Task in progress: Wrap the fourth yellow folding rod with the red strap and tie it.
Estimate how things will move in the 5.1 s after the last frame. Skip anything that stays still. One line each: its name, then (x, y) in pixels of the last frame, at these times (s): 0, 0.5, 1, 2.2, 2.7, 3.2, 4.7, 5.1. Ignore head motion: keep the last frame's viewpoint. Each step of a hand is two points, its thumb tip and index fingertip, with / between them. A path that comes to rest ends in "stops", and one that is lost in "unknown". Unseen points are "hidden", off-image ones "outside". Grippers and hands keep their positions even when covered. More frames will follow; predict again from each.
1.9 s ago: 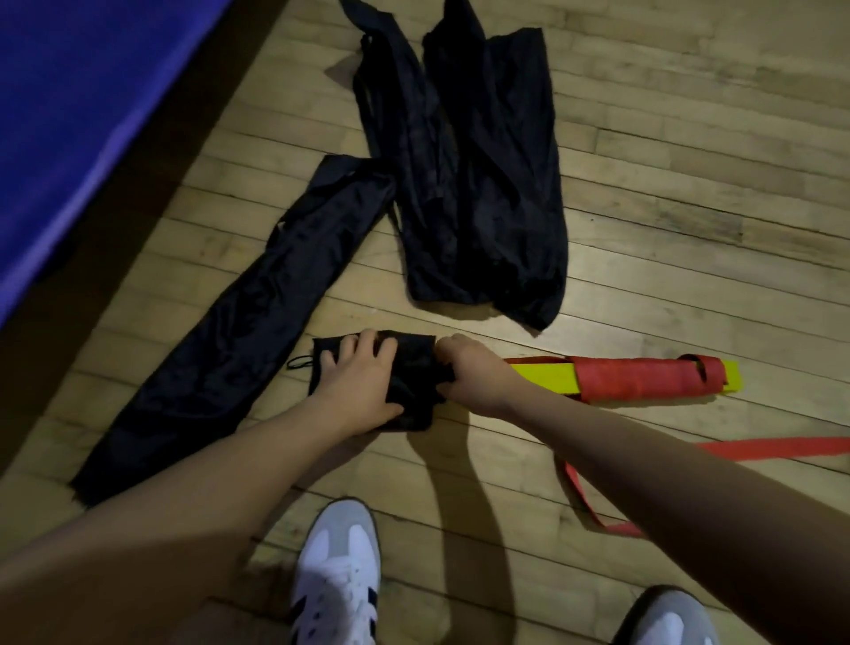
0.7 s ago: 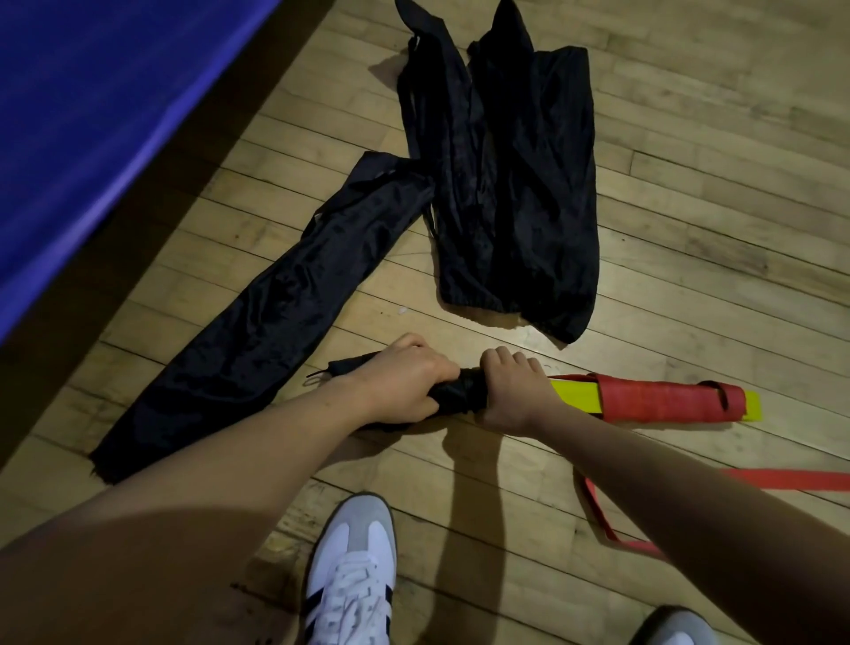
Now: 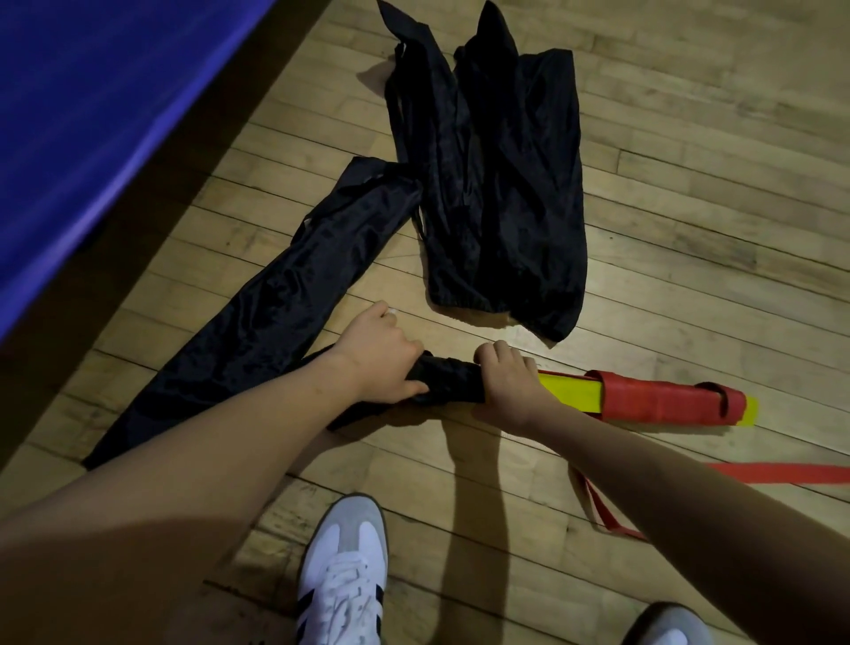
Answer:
yellow folding rod with red strap: (571, 392) (561, 384) (559, 383) (564, 379) (567, 373) (571, 373) (563, 355) (565, 341)
black drawstring bag: (418, 380) (369, 352) (379, 385) (367, 354) (366, 356) (342, 402) (306, 373) (297, 323)
black drawstring bag: (262, 319) (262, 319) (262, 319) (262, 319) (262, 319) (262, 319) (219, 308) (344, 190)
left hand: (433, 380)/(409, 347) (416, 381)/(421, 359) (391, 339)/(391, 330) (426, 355)/(431, 329) (431, 361)/(441, 306) (366, 361)/(380, 284) (301, 279)/(308, 251) (304, 200)/(312, 197)
right hand: (473, 405)/(474, 358) (461, 378)/(459, 351) (442, 347)/(436, 347) (455, 372)/(455, 340) (454, 368)/(461, 332) (468, 362)/(467, 328) (406, 327)/(401, 282) (335, 262)/(338, 261)

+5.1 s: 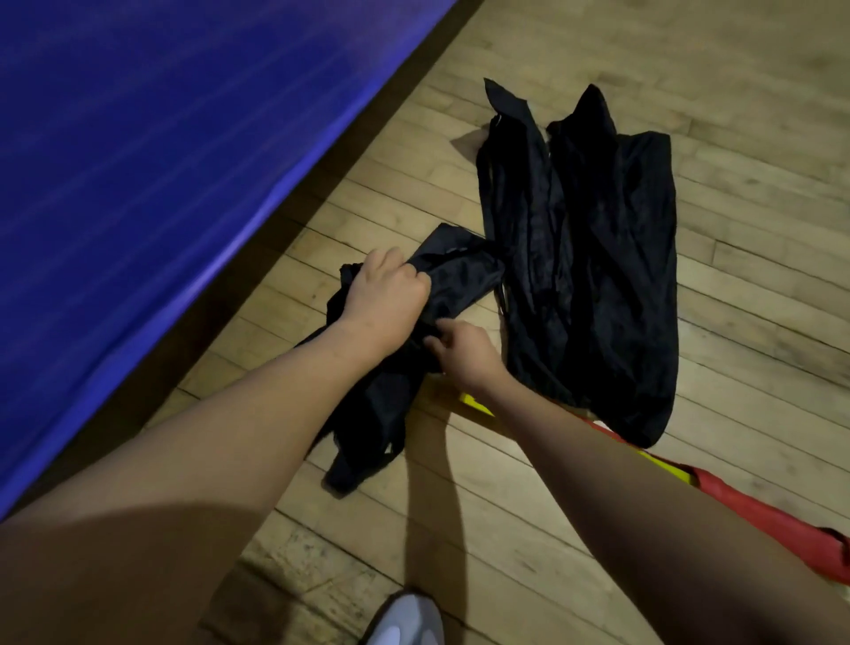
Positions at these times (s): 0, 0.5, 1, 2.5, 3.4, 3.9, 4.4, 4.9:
yellow folding rod with red strap: (671, 471) (671, 471) (671, 471) (619, 482) (629, 475) (639, 474) (637, 456) (645, 469)
black drawstring bag: (376, 392) (391, 336) (405, 236) (402, 266) stops
black drawstring bag: (445, 273) (313, 410) (345, 325) (334, 387) stops
left hand: (409, 283)/(414, 277) (401, 226)/(409, 214) (477, 274)/(472, 253) (647, 488)/(638, 450) (619, 485)/(600, 438) (630, 477)/(605, 442) (616, 455)/(589, 416) (632, 468)/(619, 422)
right hand: (424, 338)/(427, 338) (438, 225)/(427, 218) (509, 282)/(503, 275) (671, 530)/(698, 540) (650, 493)/(645, 511) (655, 496)/(660, 510) (648, 472)/(653, 497) (661, 456)/(662, 485)

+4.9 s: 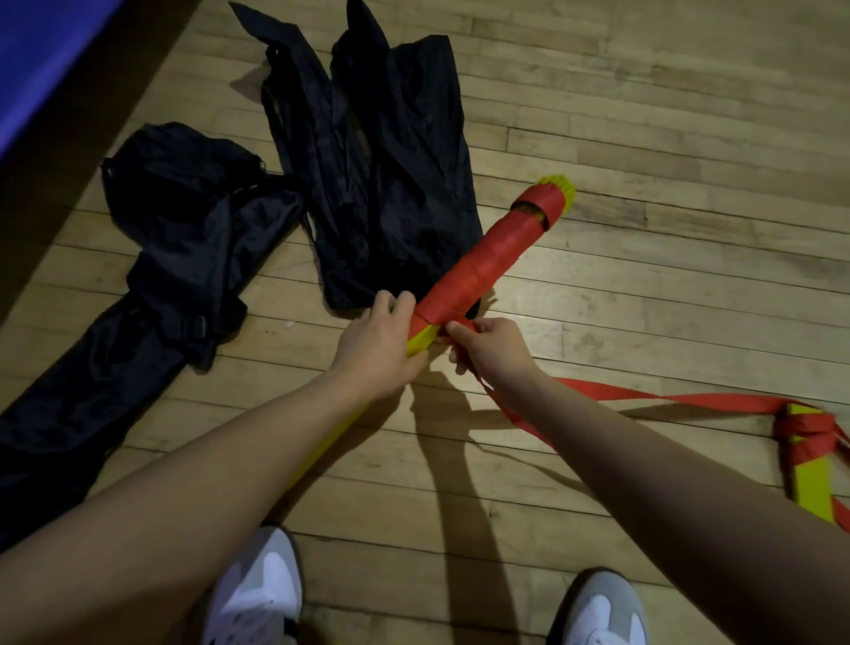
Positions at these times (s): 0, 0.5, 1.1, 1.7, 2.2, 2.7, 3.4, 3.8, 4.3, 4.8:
yellow folding rod with red strap: (420, 332) (415, 328) (414, 331) (417, 332) (401, 329) (423, 343) (438, 319) (443, 344) (413, 360) (409, 370)
left hand: (431, 342)/(409, 304) (412, 344)/(395, 300) (416, 354)/(398, 305) (422, 348)/(409, 307) (397, 346)/(386, 317) (434, 362)/(409, 325) (437, 335)/(428, 296) (446, 357)/(436, 313) (416, 377)/(398, 344) (408, 390)/(392, 349)
right hand: (452, 322)/(452, 346) (446, 344)/(437, 357) (446, 347)/(442, 362) (446, 340)/(442, 359) (428, 360)/(429, 367) (457, 374)/(452, 380) (461, 349)/(462, 358) (467, 367)/(468, 372) (445, 388)/(446, 396) (446, 393)/(446, 394)

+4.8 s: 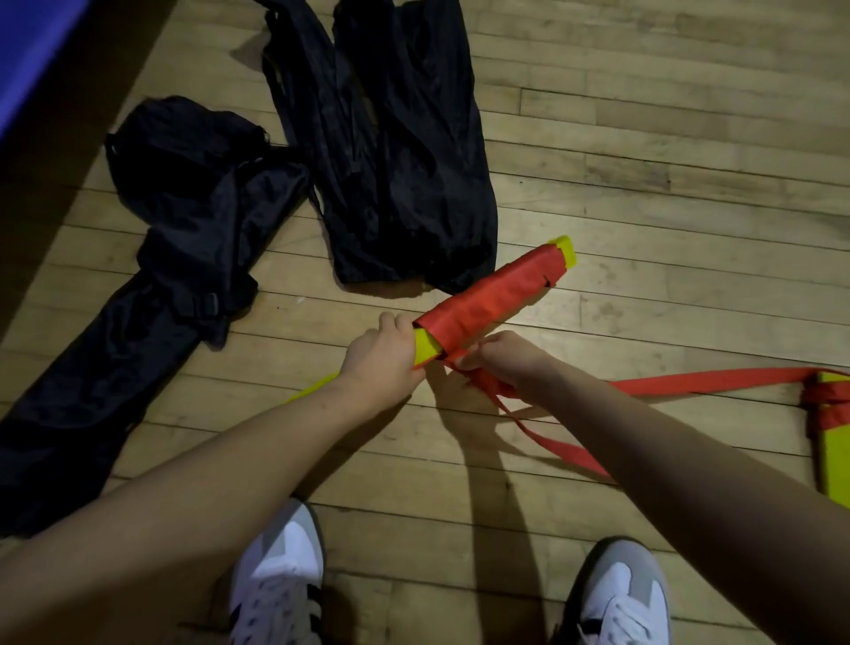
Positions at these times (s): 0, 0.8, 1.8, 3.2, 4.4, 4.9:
left hand: (422, 363)/(404, 322) (425, 354)/(396, 318) (407, 349)/(392, 313) (420, 347)/(411, 303) (422, 345)/(414, 297) (421, 373)/(412, 320)
right hand: (461, 366)/(461, 366) (445, 355)/(446, 373) (448, 358)/(448, 359) (463, 362)/(456, 383) (467, 375)/(473, 386) (484, 362)/(464, 354)

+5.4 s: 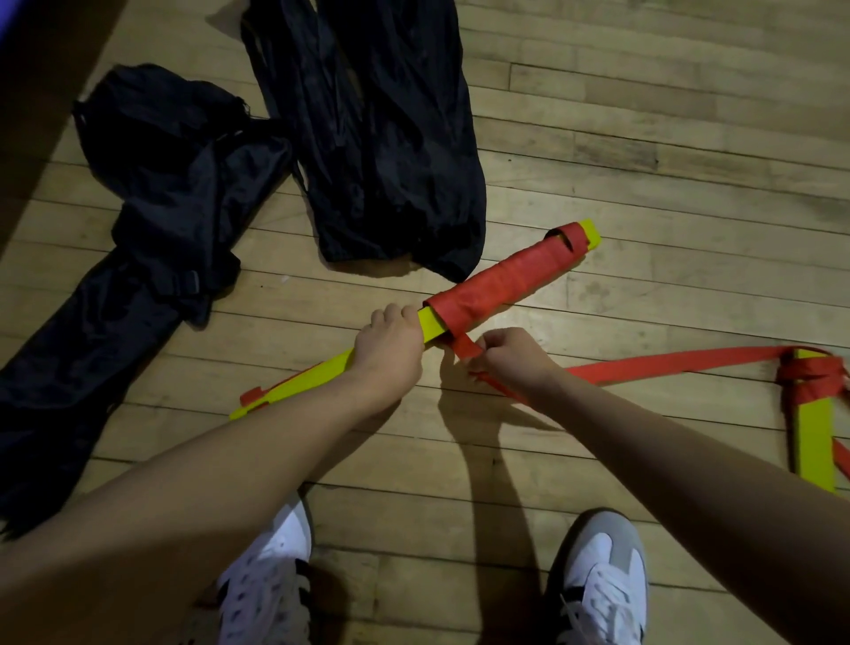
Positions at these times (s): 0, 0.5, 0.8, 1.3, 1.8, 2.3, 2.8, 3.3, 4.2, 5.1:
yellow folding rod with red strap: (428, 323) (426, 306) (431, 328) (405, 302) (403, 315) (411, 317) (412, 315) (414, 322) (422, 313) (428, 307)
left hand: (413, 340)/(405, 307) (399, 307)/(409, 286) (412, 352)/(411, 326) (397, 327)/(390, 289) (396, 342)/(385, 292) (414, 334)/(388, 303) (397, 333)/(394, 295) (407, 340)/(393, 297) (413, 335)/(393, 289) (412, 320)/(402, 295)
right hand: (470, 367)/(470, 368) (463, 353)/(457, 362) (472, 358)/(467, 367) (460, 374)/(459, 368) (453, 347)/(472, 346) (455, 362)/(459, 349) (453, 353)/(456, 363) (457, 351)/(449, 366) (447, 343)/(444, 360) (461, 344)/(466, 353)

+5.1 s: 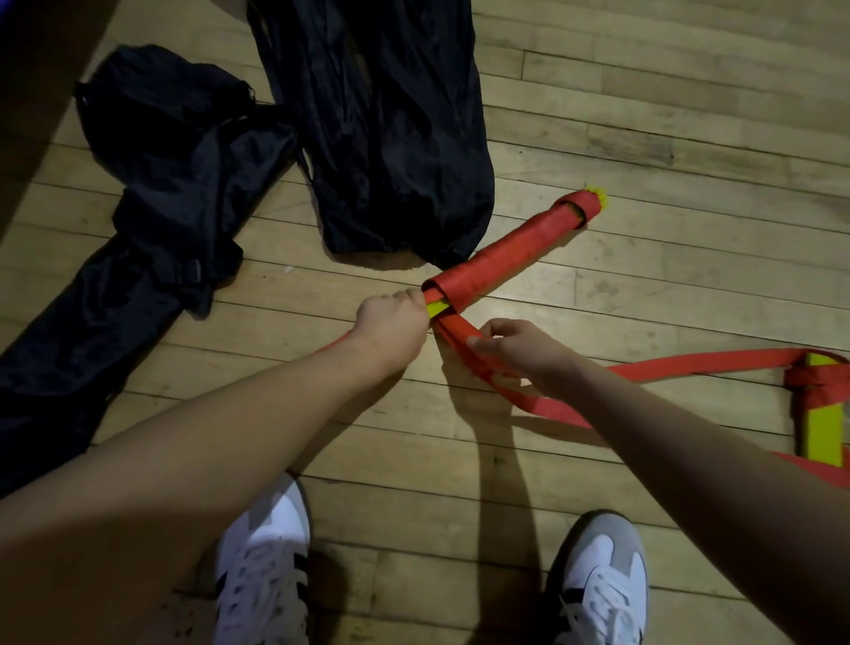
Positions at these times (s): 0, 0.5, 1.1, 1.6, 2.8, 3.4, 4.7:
yellow folding rod with red strap: (433, 302) (426, 293) (439, 313) (434, 298) (438, 340) (434, 303) (446, 326)
left hand: (416, 315)/(406, 289) (429, 309)/(410, 252) (425, 325)/(417, 282) (394, 325)/(408, 279) (420, 361)/(424, 325) (399, 350)/(402, 323) (413, 359)/(415, 326)
right hand: (466, 341)/(470, 350) (463, 336)/(459, 330) (454, 348)/(464, 356) (455, 347)/(447, 359) (466, 351)/(454, 358) (460, 328)/(454, 345) (467, 342)/(454, 356)

